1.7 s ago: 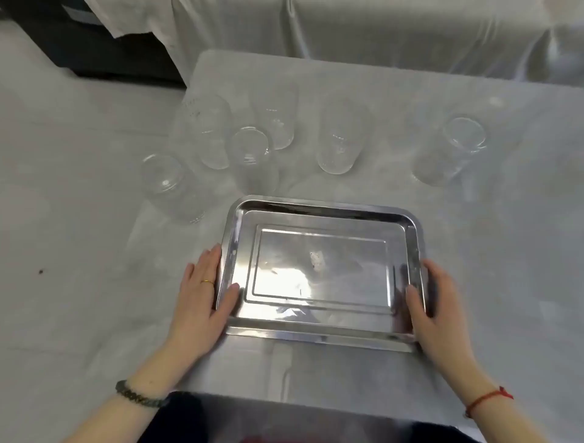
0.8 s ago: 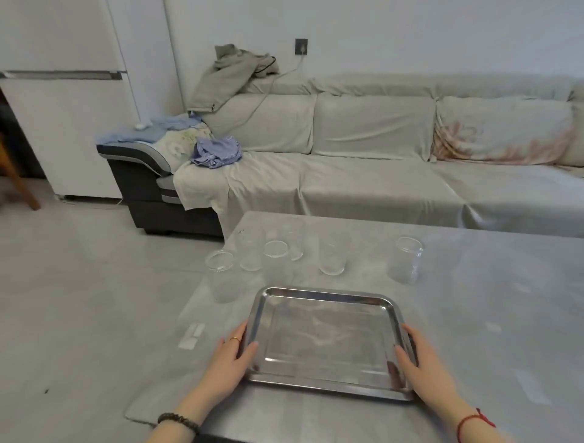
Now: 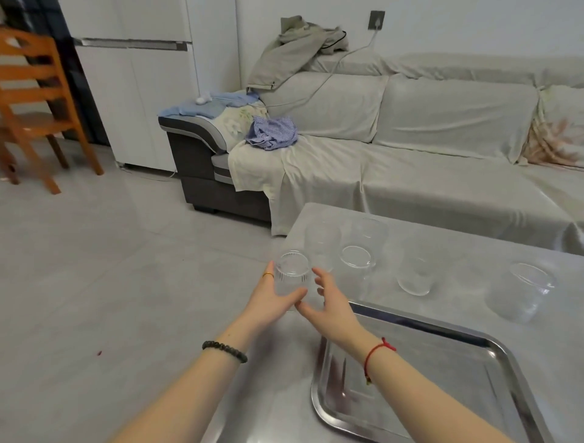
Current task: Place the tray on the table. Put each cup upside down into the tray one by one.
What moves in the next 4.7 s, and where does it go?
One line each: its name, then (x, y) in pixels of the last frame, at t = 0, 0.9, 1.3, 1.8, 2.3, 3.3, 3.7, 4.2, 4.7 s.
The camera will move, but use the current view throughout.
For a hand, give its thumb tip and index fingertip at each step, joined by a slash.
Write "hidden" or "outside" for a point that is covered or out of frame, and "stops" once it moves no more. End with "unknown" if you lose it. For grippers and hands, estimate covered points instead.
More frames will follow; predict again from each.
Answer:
clear ribbed glass cup: (293, 277) (363, 273) (371, 318) (364, 317) stops
clear ribbed glass cup: (355, 269) (355, 269) (355, 269) (355, 269) (355, 269) (435, 301) (418, 345) (416, 335) (417, 335)
left hand: (305, 289)/(289, 265) (392, 296)/(362, 254) (390, 338)/(378, 307) (382, 332)/(365, 294) (335, 271)/(329, 259) (332, 333)/(320, 307) (355, 403)/(321, 332) (364, 424)/(320, 332) (328, 276)/(296, 250)
right hand: (293, 302)/(311, 266) (346, 307)/(369, 259) (354, 348)/(375, 305) (352, 347)/(364, 299) (366, 284)/(376, 261) (418, 318)/(446, 285) (401, 359)/(429, 319) (399, 350)/(430, 309) (394, 260)/(405, 230)

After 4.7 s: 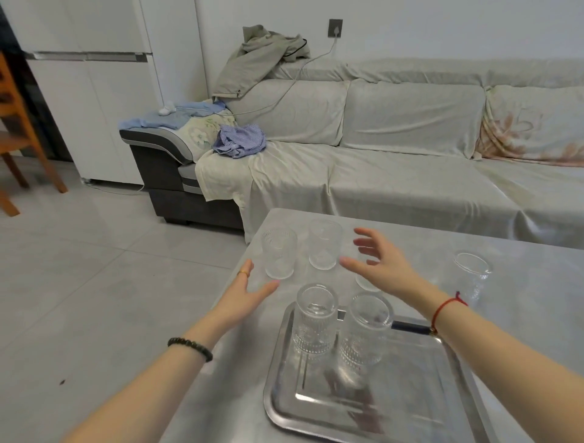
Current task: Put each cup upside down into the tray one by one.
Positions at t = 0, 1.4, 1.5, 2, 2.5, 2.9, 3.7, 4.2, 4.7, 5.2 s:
clear ribbed glass cup: (279, 253) (436, 317) (463, 341) (438, 352) (431, 342) (429, 340) stops
clear ribbed glass cup: (324, 246) (324, 246) (324, 246) (324, 246) (324, 246) (324, 246) (325, 244) (329, 224) (332, 271) (323, 367)
left hand: (280, 281)/(251, 257) (399, 293)/(412, 304) (420, 327)/(421, 334) (452, 395)/(414, 330) (441, 380)/(408, 325) (442, 378)/(406, 330) (323, 248)/(299, 221) (336, 236)/(318, 207) (328, 248)/(328, 244) (348, 386)/(318, 314)
right hand: (337, 260)/(349, 230) (425, 336)/(429, 275) (449, 356)/(453, 299) (417, 360)/(427, 309) (416, 372)/(436, 327) (420, 371)/(429, 330) (320, 243)/(341, 212) (318, 224)/(341, 196) (343, 277)/(342, 264) (309, 418)/(332, 382)

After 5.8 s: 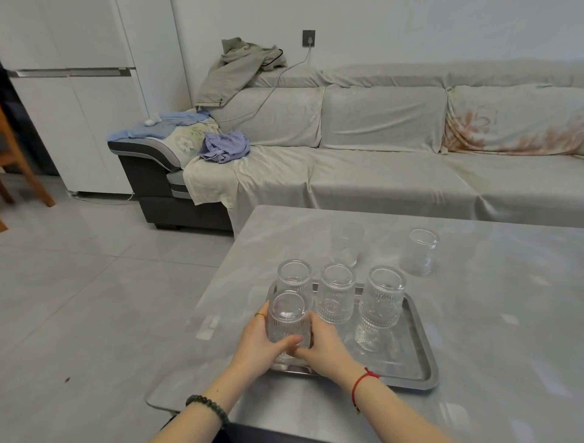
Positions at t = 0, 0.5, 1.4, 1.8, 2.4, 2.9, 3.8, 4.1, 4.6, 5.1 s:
clear ribbed glass cup: (347, 245) (347, 245) (346, 215) (367, 254) (351, 320) (338, 326) hidden hidden (338, 332) (338, 332)
clear ribbed glass cup: (419, 251) (419, 251) (419, 251) (419, 251) (419, 251) (419, 251) (422, 249) (426, 247) (431, 278) (400, 338)
left hand: (303, 341)/(289, 306) (326, 234)/(313, 218) (359, 219)/(347, 205) (368, 229)/(374, 244) (364, 345)/(327, 305) (344, 343)/(327, 301) (428, 250)/(406, 235) (446, 248)/(414, 235) (460, 283)/(429, 250) (331, 321)/(309, 278)
right hand: (287, 346)/(295, 318) (358, 244)/(367, 224) (349, 223)/(353, 219) (352, 268)/(372, 226) (345, 325)/(360, 286) (322, 331)/(339, 288) (416, 252)/(435, 231) (416, 249)/(429, 234) (412, 282)/(443, 258) (378, 337)/(410, 306)

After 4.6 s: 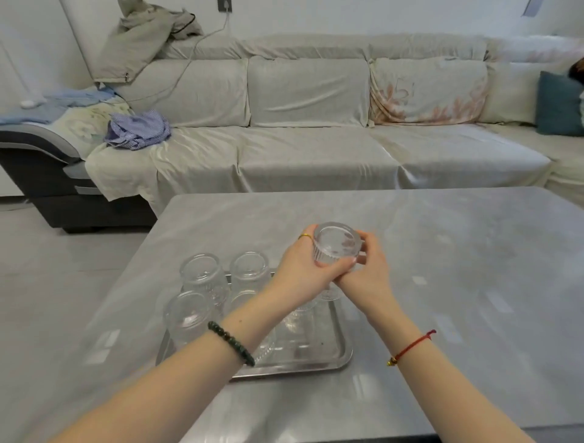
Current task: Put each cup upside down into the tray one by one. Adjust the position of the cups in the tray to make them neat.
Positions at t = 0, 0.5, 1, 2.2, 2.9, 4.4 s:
clear ribbed glass cup: (297, 311) (297, 311) (297, 311) (282, 276) (292, 271) (292, 271)
clear ribbed glass cup: (334, 256) (309, 323) (303, 324) stops
left hand: (356, 259)/(331, 227) (214, 326)/(187, 279) (191, 360)/(158, 314) (214, 252)/(206, 233) (194, 324)/(164, 271) (192, 369)/(169, 318)
right hand: (315, 264)/(344, 233) (285, 326)/(317, 288) (286, 328)/(315, 278) (269, 250)/(278, 229) (235, 337)/(252, 266) (315, 359)/(350, 301)

